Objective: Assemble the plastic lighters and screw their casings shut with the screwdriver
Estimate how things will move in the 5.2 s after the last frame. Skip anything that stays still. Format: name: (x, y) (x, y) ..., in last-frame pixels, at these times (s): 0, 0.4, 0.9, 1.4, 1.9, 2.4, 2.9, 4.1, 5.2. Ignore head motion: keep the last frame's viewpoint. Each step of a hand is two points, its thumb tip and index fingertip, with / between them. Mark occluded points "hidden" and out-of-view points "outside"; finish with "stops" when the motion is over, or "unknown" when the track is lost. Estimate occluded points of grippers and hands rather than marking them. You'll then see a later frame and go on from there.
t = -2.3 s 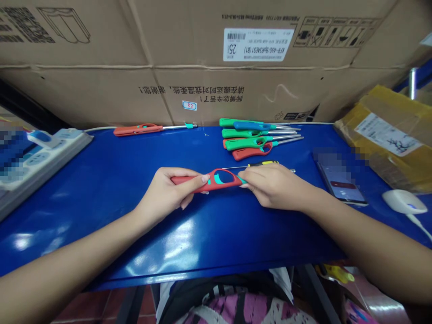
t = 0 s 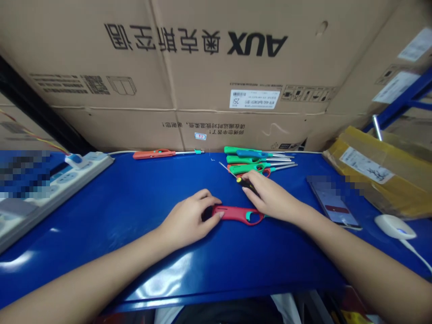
red utility lighter: (240, 215) (237, 215) (238, 216) (248, 219) stops
black and yellow screwdriver: (242, 181) (231, 176) (230, 175) (262, 172) (253, 180) (252, 181) (252, 184) (251, 193) (249, 194)
left hand: (221, 213)/(223, 205) (223, 221)/(225, 209) (225, 226)/(225, 210) (233, 229)/(235, 208) (224, 205)/(225, 197) (224, 204)/(224, 206) (223, 207)/(224, 210) (229, 230)/(236, 207) (229, 230)/(235, 208)
right hand: (245, 190)/(241, 185) (230, 181)/(232, 180) (226, 175)/(226, 176) (260, 163)/(262, 166) (256, 166)/(253, 177) (256, 166)/(253, 177) (254, 172)/(257, 180) (246, 181)/(250, 188) (239, 187)/(242, 193)

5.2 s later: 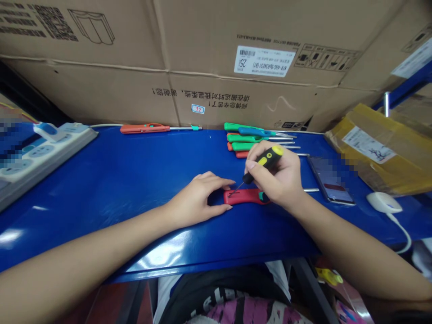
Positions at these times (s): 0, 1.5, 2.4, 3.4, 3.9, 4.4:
red utility lighter: (249, 196) (247, 196) (242, 197) (247, 195) (243, 193) (232, 198)
black and yellow screwdriver: (259, 167) (248, 172) (251, 175) (245, 169) (243, 169) (251, 179)
left hand: (230, 207)/(236, 185) (230, 205)/(236, 194) stops
right hand: (245, 161)/(248, 167) (247, 180)/(227, 152) (235, 185)/(230, 156) (247, 174)/(227, 140) (239, 174)/(227, 150) (232, 183)/(230, 169)

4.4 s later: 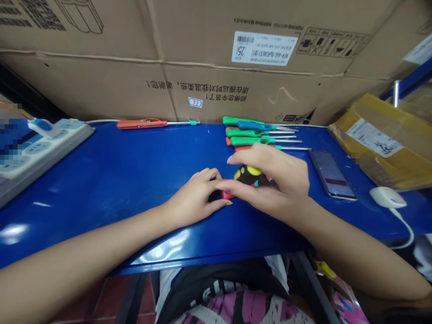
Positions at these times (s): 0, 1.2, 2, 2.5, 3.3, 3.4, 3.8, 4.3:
red utility lighter: (229, 193) (235, 190) (238, 190) (237, 189) (234, 192) (236, 190) (234, 192) (244, 189)
black and yellow screwdriver: (246, 175) (244, 172) (243, 168) (251, 171) (245, 173) (244, 169) (248, 170) (236, 173)
right hand: (226, 178)/(224, 164) (233, 180)/(225, 159) (236, 175)/(225, 151) (237, 175)/(226, 152) (229, 181)/(222, 157) (237, 176)/(222, 147) (230, 179)/(228, 156) (229, 184)/(218, 162)

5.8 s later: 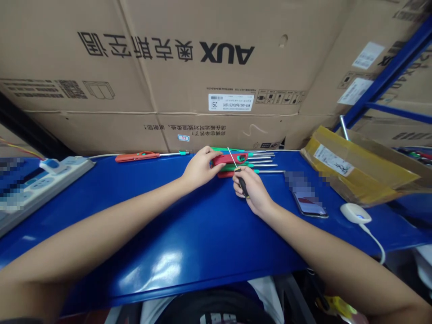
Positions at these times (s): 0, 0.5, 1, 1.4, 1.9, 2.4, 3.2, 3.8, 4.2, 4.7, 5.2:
black and yellow screwdriver: (240, 178) (250, 176) (244, 178) (228, 181) (228, 188) stops
orange lighter body: (138, 157) (138, 157) (129, 158) (144, 169) (212, 216) (204, 215) (205, 215) (206, 216) (210, 218) stops
teal plastic trigger: hidden hidden hidden hidden hidden (214, 213) (215, 214) (215, 211) (212, 207) (218, 200) (218, 198)
metal nozzle tube with wires: hidden hidden hidden (185, 185) (246, 221) hidden hidden hidden hidden (215, 207) (215, 209)
left hand: (222, 164)/(223, 155) (215, 157)/(216, 150) (166, 162)/(170, 160) (178, 184)/(181, 187) (214, 228)/(227, 207) (198, 224)/(202, 214) (202, 220)/(199, 203) (202, 223)/(197, 219) (205, 227)/(196, 222) (203, 212)/(200, 211) (202, 216)/(206, 212)
right hand: (235, 173)/(239, 173) (243, 162)/(240, 163) (237, 171)/(240, 171) (227, 188)/(224, 183) (226, 192)/(221, 187) (212, 226)/(219, 216) (219, 204)/(220, 202) (213, 219)/(219, 211) (213, 211)/(215, 205) (217, 204)/(213, 199) (217, 211)/(218, 217)

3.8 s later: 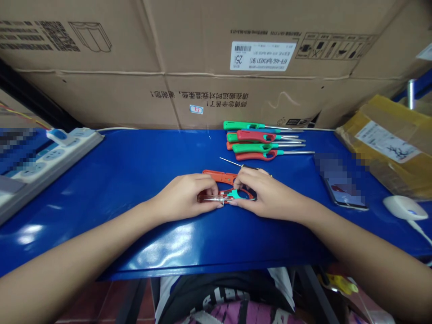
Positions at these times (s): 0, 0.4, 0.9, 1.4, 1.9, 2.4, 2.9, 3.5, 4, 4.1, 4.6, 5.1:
teal plastic trigger: (234, 193) (233, 189) (240, 182) (240, 179) stops
metal nozzle tube with wires: hidden hidden (234, 189) (235, 191) (245, 191) (247, 189) (254, 186) (256, 194) stops
clear lighter fuel tank: (213, 198) (214, 201) (209, 189) (214, 192) (204, 179) (217, 187) (220, 183) stops
left hand: (220, 205)/(213, 200) (222, 209)/(213, 203) (220, 194)/(217, 192) (220, 198)/(223, 194) (213, 186)/(213, 182) (218, 198)/(220, 188) (215, 203)/(217, 195) (216, 203)/(218, 195) stops
right hand: (232, 202)/(238, 193) (232, 193)/(234, 187) (238, 186)/(232, 181) (237, 194)/(238, 200) (240, 192)/(244, 196) (257, 188)/(257, 189) (269, 190)/(267, 190) (264, 196)/(261, 197) (265, 195)/(261, 200) (265, 196)/(260, 202) (264, 193)/(256, 198) (262, 194)/(263, 202)

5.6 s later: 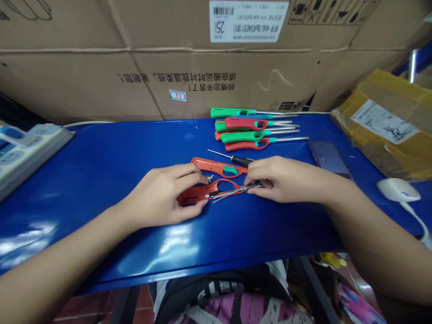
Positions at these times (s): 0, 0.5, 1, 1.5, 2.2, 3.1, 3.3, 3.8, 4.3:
teal plastic trigger: (230, 170) (230, 170) (230, 170) (230, 170) (230, 170) (228, 164) (230, 175) (229, 183) (224, 187)
metal nozzle tube with wires: (247, 187) (225, 191) (226, 194) (233, 191) (229, 190) (242, 192) (242, 192) hidden hidden
left hand: (204, 199)/(207, 186) (207, 198)/(211, 195) (208, 199)/(210, 196) (208, 198)/(211, 197) (212, 196)/(215, 198) (210, 191)/(214, 189) (209, 189)/(212, 188) (209, 189)/(211, 191) (210, 189)/(210, 191)
right hand: (251, 190)/(246, 192) (237, 198)/(228, 197) (237, 197)/(235, 200) (237, 200)/(232, 198) (232, 190)/(235, 193) (232, 171)/(234, 166) (231, 181)/(233, 174) (231, 190)/(236, 187) (233, 191)/(233, 189)

